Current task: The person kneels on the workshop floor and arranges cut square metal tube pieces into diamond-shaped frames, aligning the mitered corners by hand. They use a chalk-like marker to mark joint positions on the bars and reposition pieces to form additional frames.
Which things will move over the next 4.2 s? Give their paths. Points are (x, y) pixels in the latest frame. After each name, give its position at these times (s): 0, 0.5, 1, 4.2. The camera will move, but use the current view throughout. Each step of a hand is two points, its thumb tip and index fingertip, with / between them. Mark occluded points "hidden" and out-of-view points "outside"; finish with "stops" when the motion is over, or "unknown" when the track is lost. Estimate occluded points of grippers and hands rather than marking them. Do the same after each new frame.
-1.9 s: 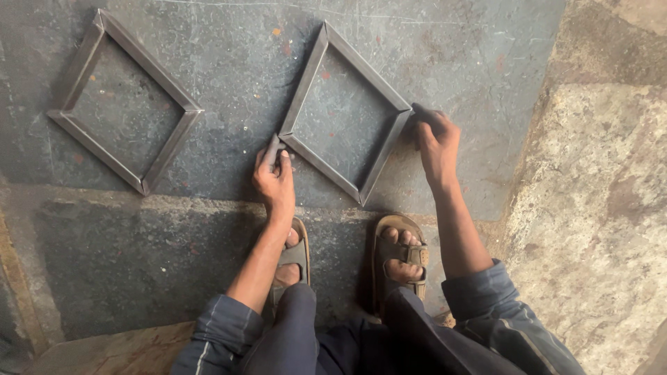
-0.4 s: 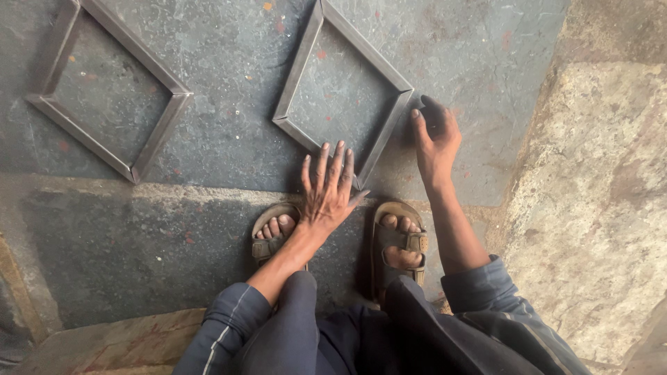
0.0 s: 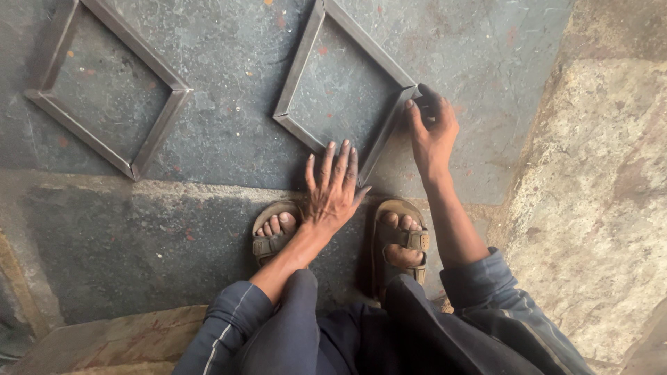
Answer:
mitered square steel tube: (369, 44) (369, 45) (383, 87) (383, 87)
left hand: (368, 187)/(352, 149) (364, 191)/(352, 158) (357, 210)/(353, 190) (350, 170)/(355, 168)
right hand: (409, 104)/(421, 87) (411, 104)/(421, 87) (378, 202)/(379, 188) (379, 191)/(378, 185)

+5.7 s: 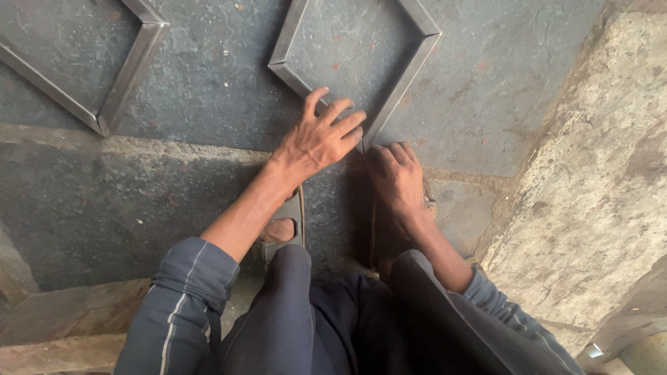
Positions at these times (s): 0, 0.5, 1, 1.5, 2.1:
left hand: (348, 137)/(355, 131) (349, 136)/(357, 129) (350, 134)/(357, 128) (351, 134)/(357, 128) (258, 89)/(249, 67)

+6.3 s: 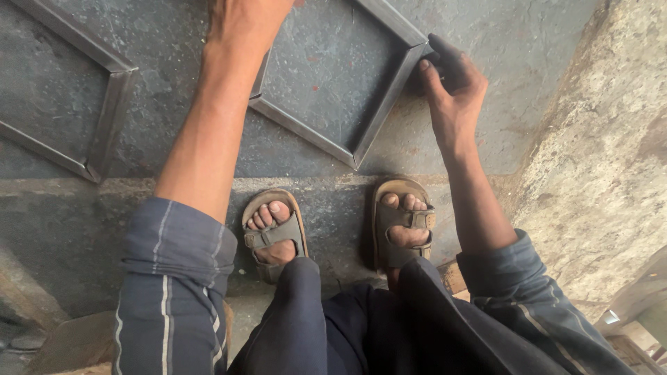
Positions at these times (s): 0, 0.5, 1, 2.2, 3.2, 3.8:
mitered square steel tube: (303, 132) (303, 132) (303, 132) (309, 114) (307, 114) (294, 117)
mitered square steel tube: (390, 106) (389, 106) (389, 105) (392, 86) (388, 89) (373, 91)
mitered square steel tube: (382, 12) (382, 12) (380, 15) outside outside outside
mitered square steel tube: hidden hidden hidden outside outside (253, 4)
right hand: (424, 65)/(433, 38) (422, 67)/(429, 36) (423, 67)/(431, 38) (427, 42)/(433, 14) (363, 159)/(382, 152) (354, 161)/(364, 153)

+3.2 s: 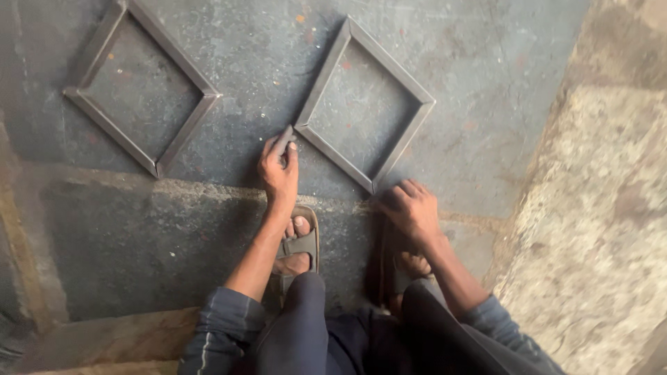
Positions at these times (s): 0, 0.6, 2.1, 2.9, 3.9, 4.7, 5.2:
mitered square steel tube: (323, 73) (305, 76) (304, 80) (304, 80) (311, 84) (306, 82) (305, 82)
left hand: (291, 144)/(289, 126) (276, 147)/(273, 128) stops
right hand: (377, 203)/(393, 198) (369, 203)/(378, 197) (371, 201)/(378, 195) (371, 203)/(377, 194) (378, 167)/(385, 169) (373, 204)/(378, 197) (371, 201)/(378, 196)

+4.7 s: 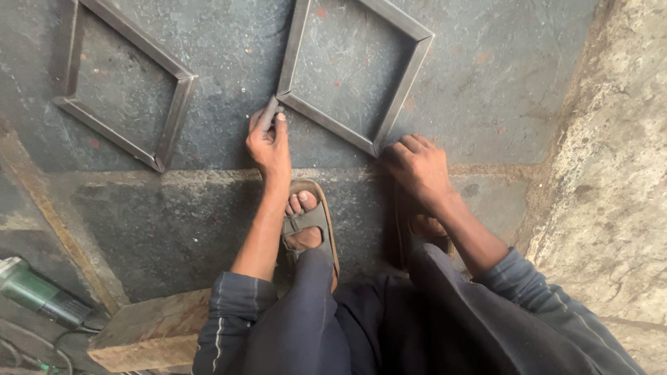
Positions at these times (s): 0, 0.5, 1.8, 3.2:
mitered square steel tube: (295, 36) (294, 37) (294, 31) (297, 19)
left hand: (280, 116)/(273, 97) (281, 115)/(273, 95) (280, 117)/(272, 98) (282, 28)/outside
right hand: (388, 163)/(392, 154) (385, 159)/(392, 153) (445, 59)/(447, 29) (416, 29)/(425, 7)

